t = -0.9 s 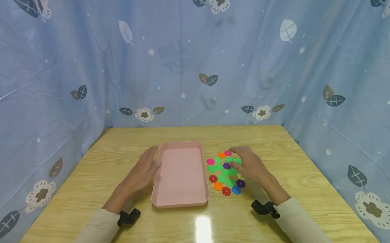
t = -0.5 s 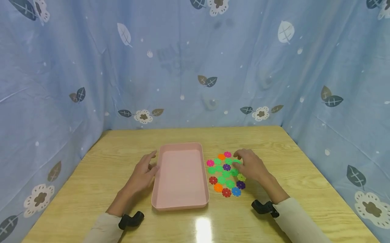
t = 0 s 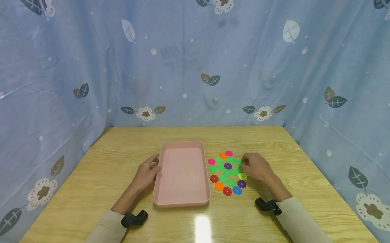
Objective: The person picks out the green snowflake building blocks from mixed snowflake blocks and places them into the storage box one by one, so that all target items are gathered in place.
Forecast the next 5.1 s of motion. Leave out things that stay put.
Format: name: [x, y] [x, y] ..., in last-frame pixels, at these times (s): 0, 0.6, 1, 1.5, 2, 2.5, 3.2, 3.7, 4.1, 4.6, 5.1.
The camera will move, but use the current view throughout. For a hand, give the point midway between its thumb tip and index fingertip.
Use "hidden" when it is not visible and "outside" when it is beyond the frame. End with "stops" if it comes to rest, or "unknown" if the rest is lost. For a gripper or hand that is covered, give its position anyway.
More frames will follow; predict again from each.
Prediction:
green snowflake block: [239, 165] [240, 165] [239, 165] [239, 165] [237, 164] [228, 159] [202, 159] [189, 162] [177, 165] [168, 172] [164, 178]
right hand: [243, 165] [244, 168] [243, 168] [244, 167] [241, 164] [232, 159] [204, 159] [191, 161] [179, 164] [170, 171] [166, 177]

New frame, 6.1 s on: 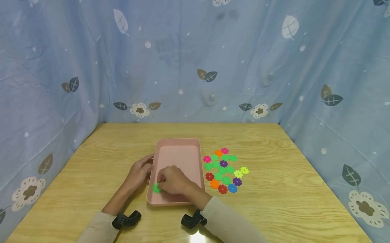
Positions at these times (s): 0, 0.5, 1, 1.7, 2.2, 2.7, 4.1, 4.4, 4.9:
right hand: [159, 188] [159, 188] [161, 182] [176, 167] [186, 161] [201, 152] [230, 151] [233, 155] [235, 159]

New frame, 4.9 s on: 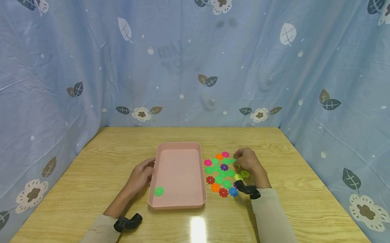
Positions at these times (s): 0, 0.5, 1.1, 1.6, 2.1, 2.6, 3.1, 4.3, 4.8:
green snowflake block: [233, 161] [233, 161] [233, 160] [229, 157] [213, 154] [205, 153] [194, 159] [176, 180] [170, 188]
right hand: [235, 162] [236, 162] [236, 162] [231, 156] [214, 153] [207, 152] [195, 158] [177, 178] [173, 186]

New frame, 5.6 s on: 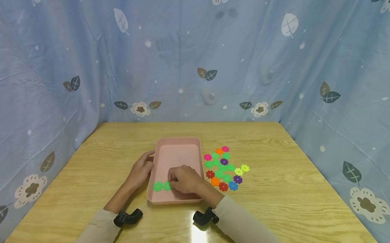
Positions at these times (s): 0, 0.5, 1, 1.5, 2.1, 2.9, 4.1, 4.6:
right hand: [171, 185] [170, 183] [175, 175] [183, 166] [202, 153] [222, 150] [228, 159] [230, 156]

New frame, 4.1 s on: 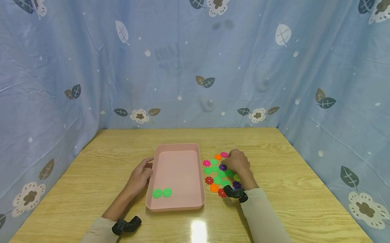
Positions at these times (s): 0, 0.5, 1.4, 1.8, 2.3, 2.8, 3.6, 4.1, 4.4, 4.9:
green snowflake block: hidden [225, 161] [214, 155] [202, 156] [188, 165] [180, 176] [177, 191] stops
right hand: [227, 164] [229, 161] [214, 153] [203, 155] [187, 163] [180, 175] [177, 189] [178, 190] [177, 191] [181, 176]

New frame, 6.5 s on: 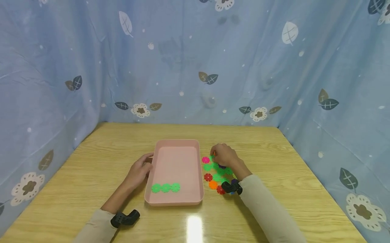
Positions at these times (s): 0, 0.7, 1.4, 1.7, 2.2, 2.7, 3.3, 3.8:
green snowflake block: [213, 159] [212, 156] [198, 153] [196, 156] [193, 165] [188, 174] [187, 182] [186, 185]
right hand: [213, 158] [215, 156] [200, 153] [198, 156] [195, 165] [190, 173] [186, 181] [185, 184]

